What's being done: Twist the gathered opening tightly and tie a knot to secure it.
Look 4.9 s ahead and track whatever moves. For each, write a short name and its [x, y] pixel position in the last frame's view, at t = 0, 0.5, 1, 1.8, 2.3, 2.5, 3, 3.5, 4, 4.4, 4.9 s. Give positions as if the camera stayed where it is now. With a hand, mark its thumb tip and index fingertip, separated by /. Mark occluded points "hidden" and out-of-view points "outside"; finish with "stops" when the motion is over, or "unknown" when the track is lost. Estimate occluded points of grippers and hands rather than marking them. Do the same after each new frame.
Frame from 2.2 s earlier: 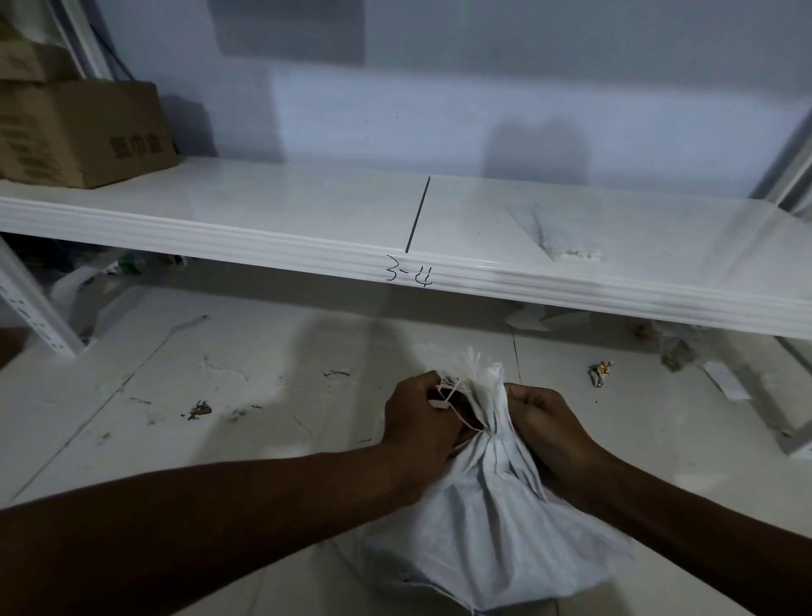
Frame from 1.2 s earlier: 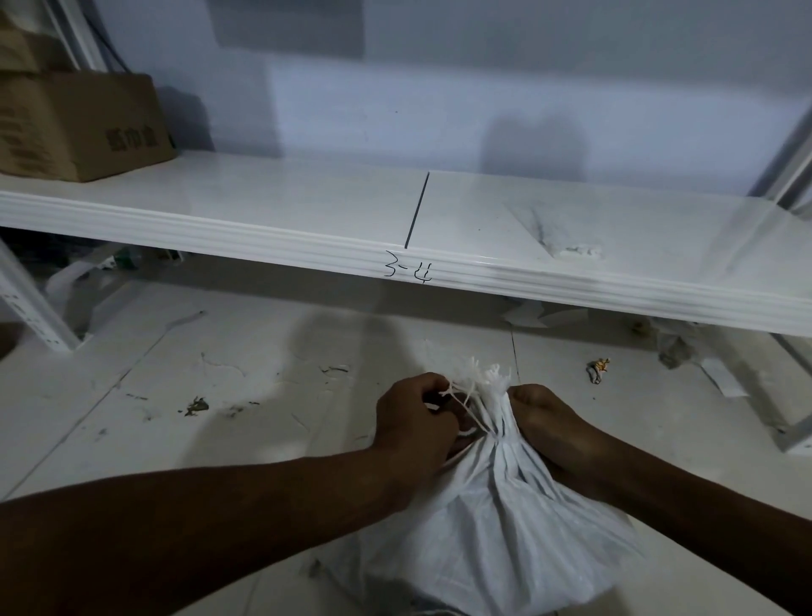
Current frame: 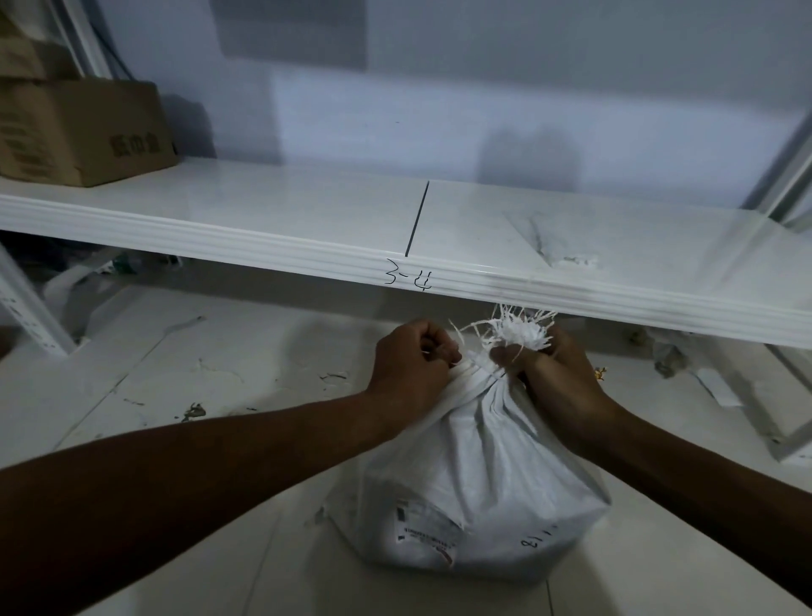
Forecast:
white woven bag: [472, 472] [471, 473] [477, 478] [476, 472] [486, 472] [482, 475] [485, 478] [486, 477] [487, 480] stops
left hand: [443, 353]/[451, 353] [442, 351]/[454, 352] [448, 353]/[456, 354] [453, 347]/[461, 348] [449, 354]/[450, 355] [500, 363]/[483, 354] [453, 363]/[466, 362] [447, 365]/[460, 363] [462, 358]/[463, 356] [489, 389]/[481, 384] [479, 377]/[459, 371]
right hand: [492, 354]/[493, 333] [509, 362]/[511, 353] [472, 363]/[503, 370] [480, 345]/[486, 360] [488, 362]/[510, 382] [487, 362]/[513, 382] [486, 370]/[502, 384] [494, 377]/[497, 379] [502, 383]/[498, 388] [495, 389]/[497, 395] [502, 386]/[496, 392]

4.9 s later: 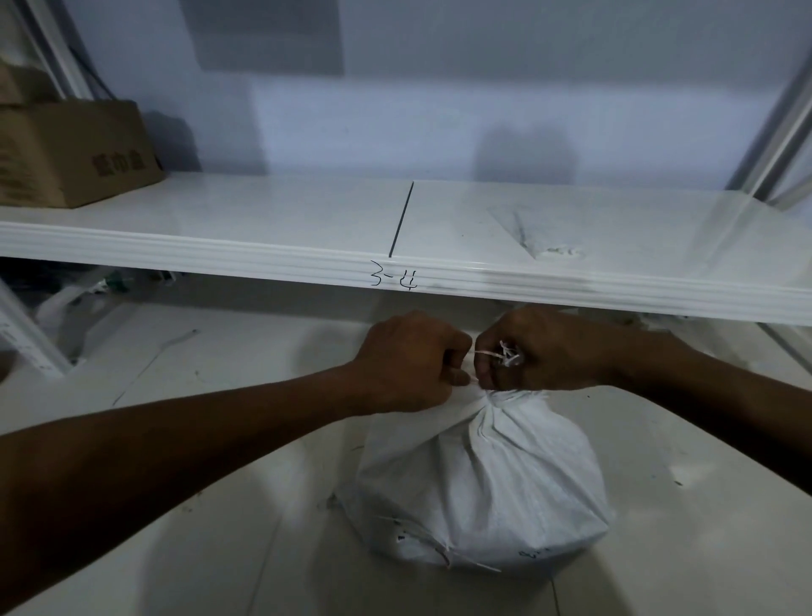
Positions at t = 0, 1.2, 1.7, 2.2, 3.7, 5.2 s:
white woven bag: [480, 475] [474, 470] [475, 465] [475, 465] [454, 459] [475, 504]
left hand: [465, 371]/[444, 366] [459, 383]/[458, 379] [451, 369]/[454, 371] [452, 367]/[452, 374] [492, 358]/[479, 349] [508, 387]/[497, 379]
right hand: [488, 379]/[481, 385] [482, 377]/[497, 372] [482, 377]/[479, 356] [470, 365]/[502, 380] [474, 380]/[480, 366] [492, 417]/[483, 395]

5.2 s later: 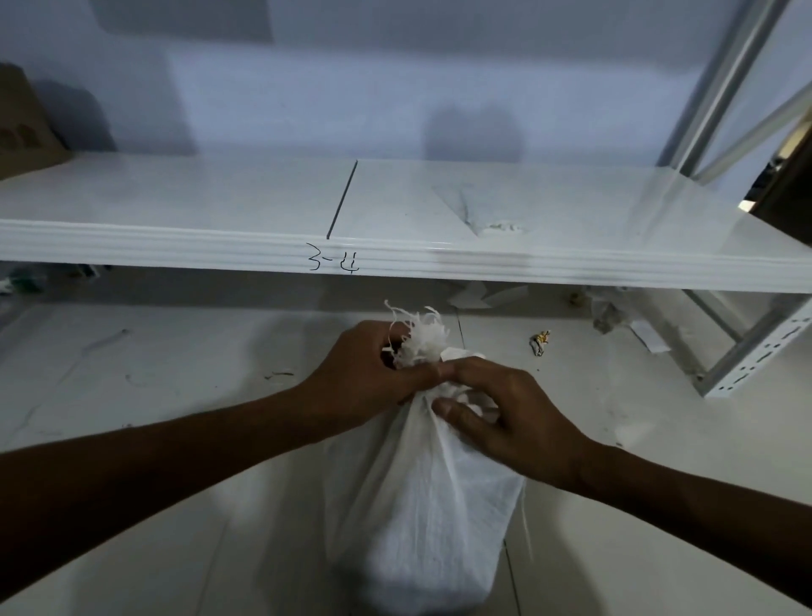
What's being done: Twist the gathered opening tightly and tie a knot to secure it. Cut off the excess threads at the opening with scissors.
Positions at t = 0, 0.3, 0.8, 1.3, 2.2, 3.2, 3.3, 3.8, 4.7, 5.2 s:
white woven bag: [419, 489] [416, 490] [434, 526] [431, 530] [428, 529] [455, 511] [456, 510] [457, 511] [446, 504] [432, 488]
black-handled scissors: hidden outside outside outside outside outside outside outside outside [556, 554]
left hand: [448, 367]/[438, 360] [446, 381]/[444, 363] [455, 414]/[450, 376] [460, 423]/[454, 393] [450, 411]/[447, 387] [465, 403]/[459, 384] [467, 402]/[461, 383] [465, 401]/[458, 384] [458, 382]/[458, 376] [470, 380]/[447, 366]
right hand: [434, 399]/[426, 377] [436, 403]/[433, 383] [458, 454]/[462, 400] [465, 475]/[467, 422] [470, 494]/[467, 438] outside outside outside outside [568, 550]/[574, 583]

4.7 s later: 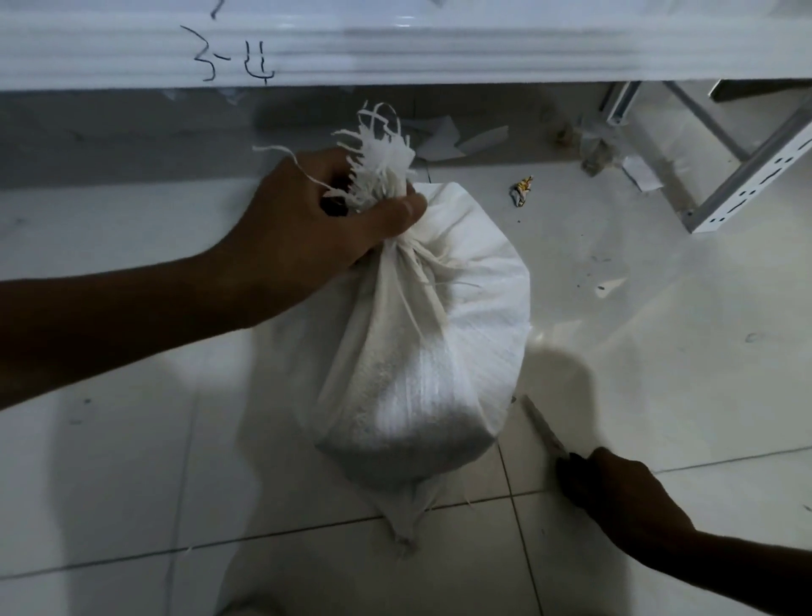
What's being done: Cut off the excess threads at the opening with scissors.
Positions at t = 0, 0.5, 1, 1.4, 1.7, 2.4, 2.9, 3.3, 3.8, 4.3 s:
white woven bag: [412, 349] [392, 332] [364, 288] [347, 285] [336, 284] [325, 290] [333, 295] [334, 295] [338, 293] [341, 293]
black-handled scissors: [565, 457] [581, 351] hidden hidden [324, 150] hidden [309, 128] [321, 141] [322, 131] [350, 129]
left hand: [418, 198]/[417, 188] [431, 185]/[401, 177] [372, 107]/[345, 106] [382, 119]/[365, 133] [350, 182]/[354, 142] [336, 159]/[337, 135] [353, 166]/[350, 141] [356, 163]/[350, 139] stops
right hand: [557, 460]/[589, 487] [551, 384]/[555, 413] [552, 231]/[520, 312] [407, 294]/[420, 365] [368, 228]/[371, 323] [364, 253]/[415, 312] [368, 206]/[367, 271] [362, 205]/[370, 273] [372, 210]/[374, 277] [384, 219]/[377, 275]

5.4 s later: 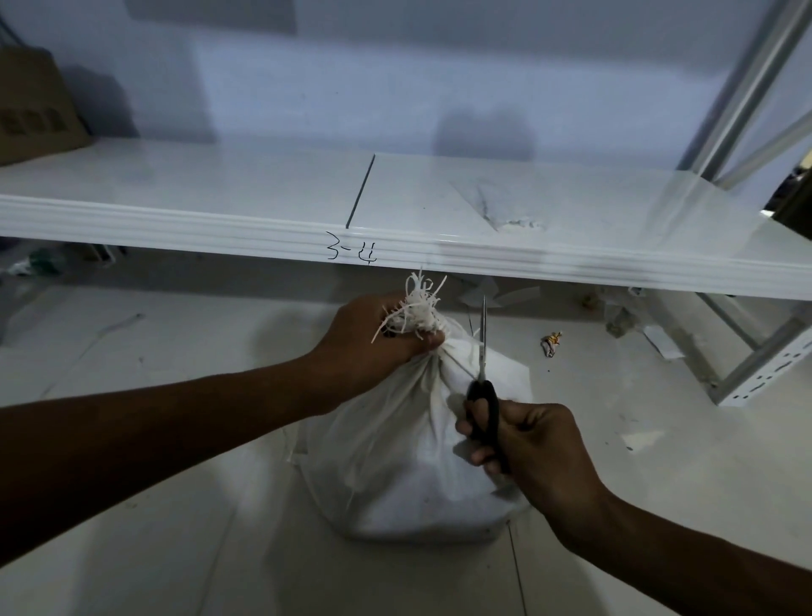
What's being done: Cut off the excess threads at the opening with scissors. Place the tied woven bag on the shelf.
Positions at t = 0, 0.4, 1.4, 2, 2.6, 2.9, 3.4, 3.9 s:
white woven bag: [406, 434] [412, 429] hidden hidden [365, 404] [336, 355] [231, 180] [81, 35]
black-handled scissors: [482, 387] [523, 353] hidden hidden hidden hidden hidden hidden
left hand: [442, 338]/[436, 328] [421, 313]/[416, 308] unknown
right hand: [475, 404]/[457, 418] [514, 375]/[498, 378] unknown

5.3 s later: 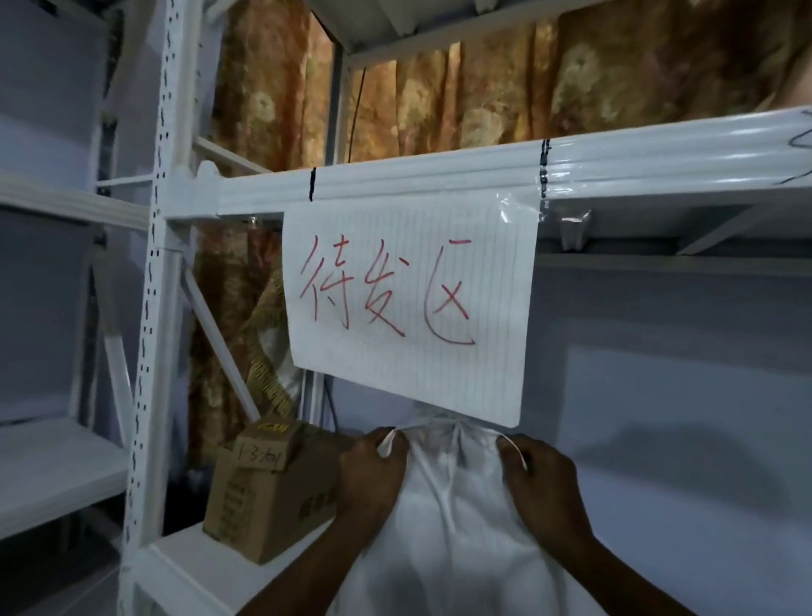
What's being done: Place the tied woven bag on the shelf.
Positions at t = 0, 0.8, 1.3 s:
white woven bag: [450, 533] [431, 553] [437, 576]
left hand: [396, 427]/[404, 434] [386, 452]/[377, 441] [382, 465]/[370, 439]
right hand: [507, 442]/[502, 467] [466, 467]/[496, 432] [491, 480]/[512, 439]

